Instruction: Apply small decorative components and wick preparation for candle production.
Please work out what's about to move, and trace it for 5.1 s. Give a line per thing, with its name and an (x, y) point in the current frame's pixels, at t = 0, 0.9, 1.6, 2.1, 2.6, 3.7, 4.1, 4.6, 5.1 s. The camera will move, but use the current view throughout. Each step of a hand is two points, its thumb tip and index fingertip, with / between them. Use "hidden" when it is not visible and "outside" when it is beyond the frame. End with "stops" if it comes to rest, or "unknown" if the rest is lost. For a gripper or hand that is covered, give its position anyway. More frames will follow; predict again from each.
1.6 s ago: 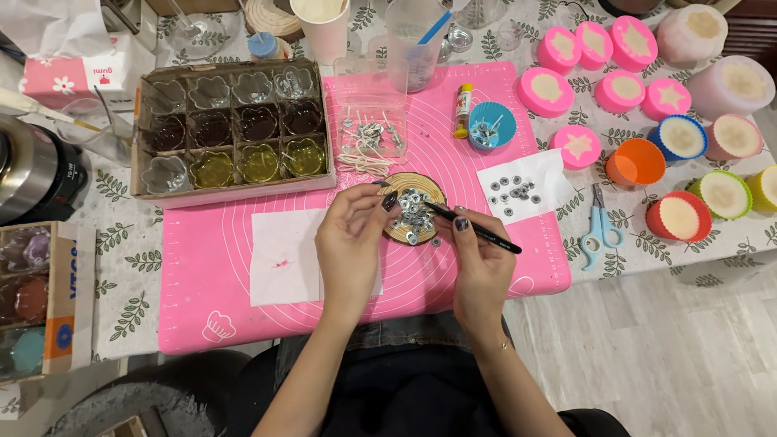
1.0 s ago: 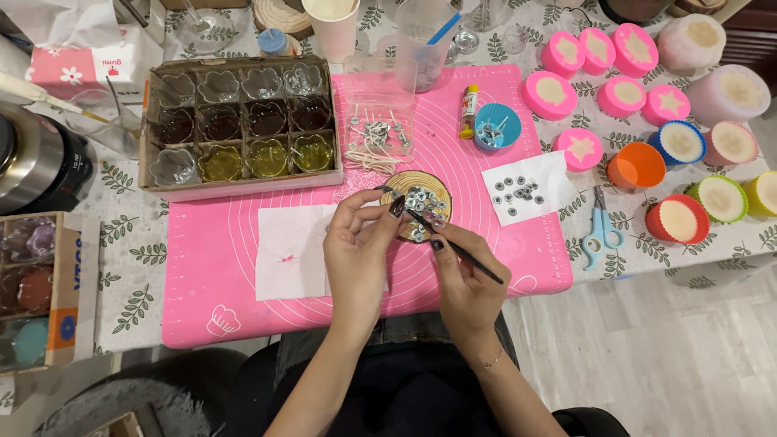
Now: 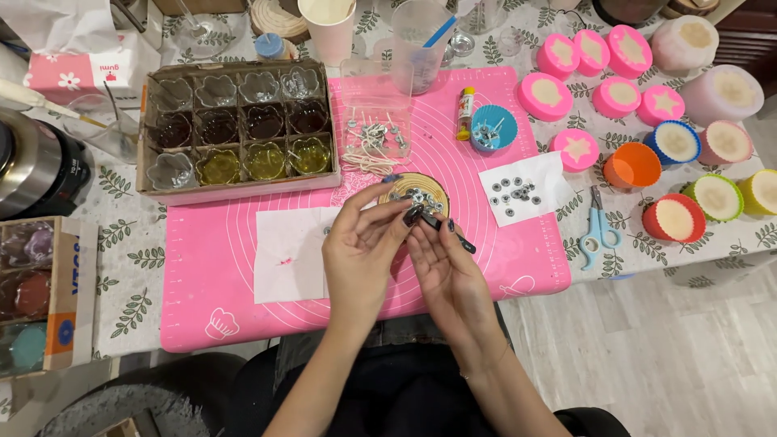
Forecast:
black tweezers: (444, 232) (439, 232) (443, 233) (445, 236) (445, 234) (441, 233) (443, 235) (479, 246) (474, 256)
small metal wick tab: hidden hidden hidden hidden hidden hidden (421, 209) (408, 212) (406, 216)
left hand: (404, 217)/(389, 186) (410, 226)/(371, 170) (415, 226)/(388, 170) (423, 233)/(399, 174) (426, 232)/(392, 173) (422, 236)/(379, 157) (415, 228)/(413, 204) (406, 228)/(399, 199) (405, 230)/(398, 203)
right hand: (451, 227)/(436, 218) (445, 230)/(429, 220) (451, 230)/(436, 222) (450, 230)/(432, 220) (450, 229)/(437, 223) (450, 229)/(430, 221) (450, 228)/(433, 219) (472, 242)/(466, 227) (456, 251)/(458, 236)

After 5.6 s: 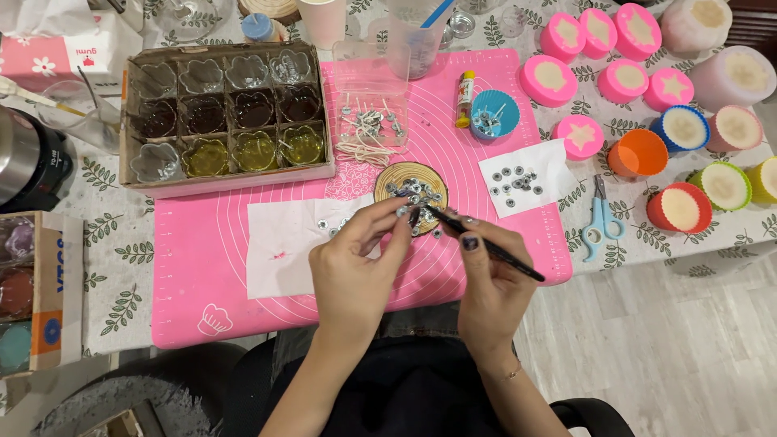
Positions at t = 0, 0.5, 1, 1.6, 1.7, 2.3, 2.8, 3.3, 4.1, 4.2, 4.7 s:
black tweezers: (486, 244) (496, 232) (499, 232) (499, 232) (500, 232) (489, 230) (464, 261) (458, 225) (504, 231) stops
left hand: (406, 225)/(400, 197) (333, 245)/(334, 223) (396, 220)/(390, 189) (384, 216)/(377, 188) (376, 215)/(373, 187) (386, 212)/(375, 185) (385, 219)/(398, 215) (400, 221)/(360, 148) (365, 241)/(369, 192) (404, 240)/(402, 195) (412, 228)/(401, 204)
right hand: (470, 237)/(470, 224) (480, 226)/(478, 213) (487, 225)/(483, 213) (487, 225)/(481, 213) (486, 225)/(480, 213) (476, 224)/(471, 211) (443, 255)/(449, 236) (462, 222)/(444, 207) (504, 224)/(490, 215) stops

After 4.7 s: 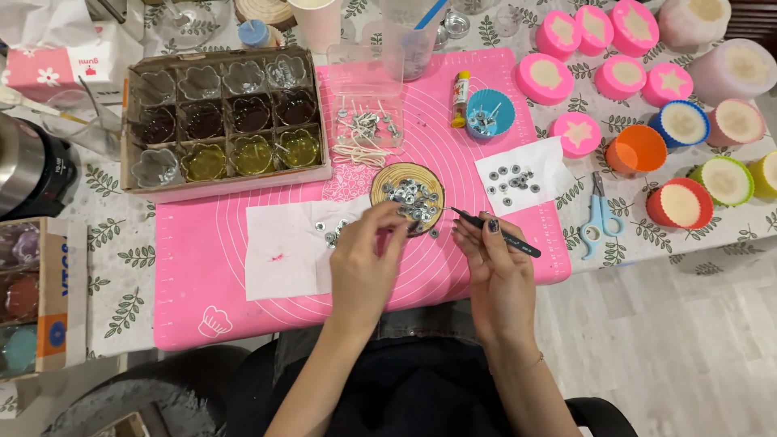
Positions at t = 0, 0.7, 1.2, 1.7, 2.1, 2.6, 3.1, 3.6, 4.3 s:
black tweezers: (497, 232) (480, 251) (442, 262) (443, 224) (437, 211) (436, 203) (431, 201) (430, 204) (502, 210)
small metal wick tab: (406, 212) (408, 211) (399, 211) (393, 205) (389, 200) (382, 194) (370, 198) hidden hidden
left hand: (409, 228)/(398, 205) (394, 220)/(407, 206) (388, 219)/(399, 209) (383, 203)/(356, 165) (367, 199)/(360, 171) (371, 203)/(357, 172) (379, 215)/(340, 151) (367, 210)/(349, 168) (406, 241)/(398, 200)
right hand: (495, 225)/(481, 217) (466, 248)/(468, 233) (426, 252)/(429, 242) (432, 219)/(423, 205) (427, 209)/(419, 198) (426, 201)/(418, 192) (427, 199)/(416, 192) (423, 201)/(412, 193) (498, 205)/(485, 193)

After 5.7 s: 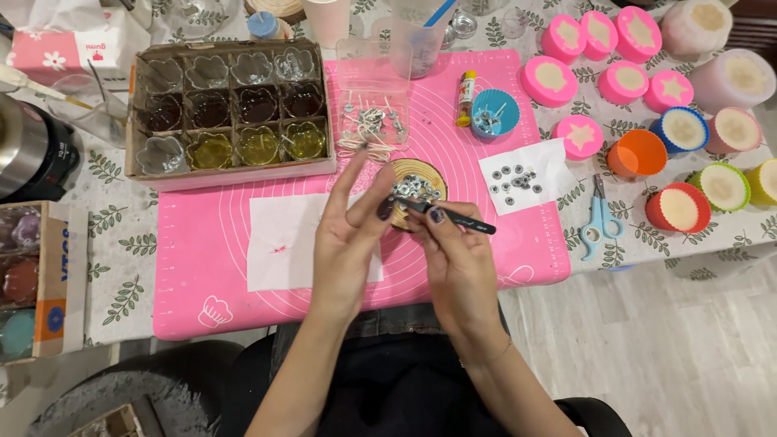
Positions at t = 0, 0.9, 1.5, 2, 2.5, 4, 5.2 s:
black tweezers: (444, 215) (476, 228) (457, 241) (454, 244) (450, 250) (475, 233) (501, 209)
left hand: (387, 206)/(369, 158) (367, 215)/(386, 199) (371, 217)/(392, 211) (373, 219)/(391, 214) (371, 218)/(393, 206) (406, 215)/(403, 197) (405, 213)/(396, 207)
right hand: (437, 216)/(437, 208) (459, 228)/(458, 210) (429, 240)/(437, 225) (429, 243)/(438, 228) (425, 242)/(431, 231) (447, 225)/(446, 218) (480, 205)/(477, 199)

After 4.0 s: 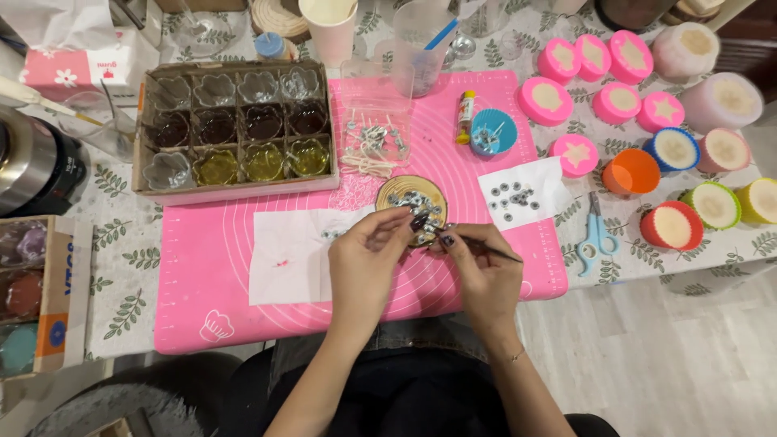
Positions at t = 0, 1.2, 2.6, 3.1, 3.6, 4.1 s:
black tweezers: (478, 245) (504, 222) (366, 35) (93, 84) (100, 78) (108, 82)
white tissue: (63, 22) (63, 22) (63, 22) (67, 12) (27, 4) outside
left hand: (410, 228)/(408, 210) (409, 226)/(400, 220) outside outside outside outside
right hand: (451, 238)/(450, 231) (483, 217)/(480, 212) (353, 19)/(343, 54) (121, 96)/(65, 77) (124, 89)/(82, 83) (132, 91)/(95, 92)

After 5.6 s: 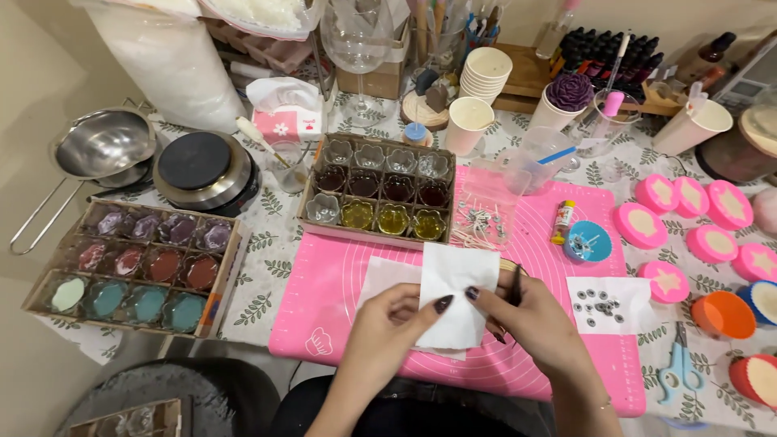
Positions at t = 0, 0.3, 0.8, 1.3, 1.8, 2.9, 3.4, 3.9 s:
black tweezers: (516, 289) (524, 289) (509, 281) (535, 284) (477, 308) (496, 304) (453, 270) (435, 299)
white tissue: (456, 295) (475, 287) (457, 292) (456, 265) (431, 266) (414, 271) (422, 285) (422, 285)
left hand: (439, 310)/(437, 297) (393, 307)/(394, 288) (440, 292)/(453, 280) (413, 263)/(454, 255) (427, 268)/(433, 263) (390, 281)/(396, 267) (84, 355)/(5, 370) (117, 323)/(135, 315)
right hand: (479, 294)/(470, 294) (493, 288)/(501, 302) (476, 290)/(472, 296) (537, 279)/(512, 272) (470, 318)/(461, 294) (496, 309)/(493, 286) (441, 307)/(445, 289) (334, 367)/(321, 353)

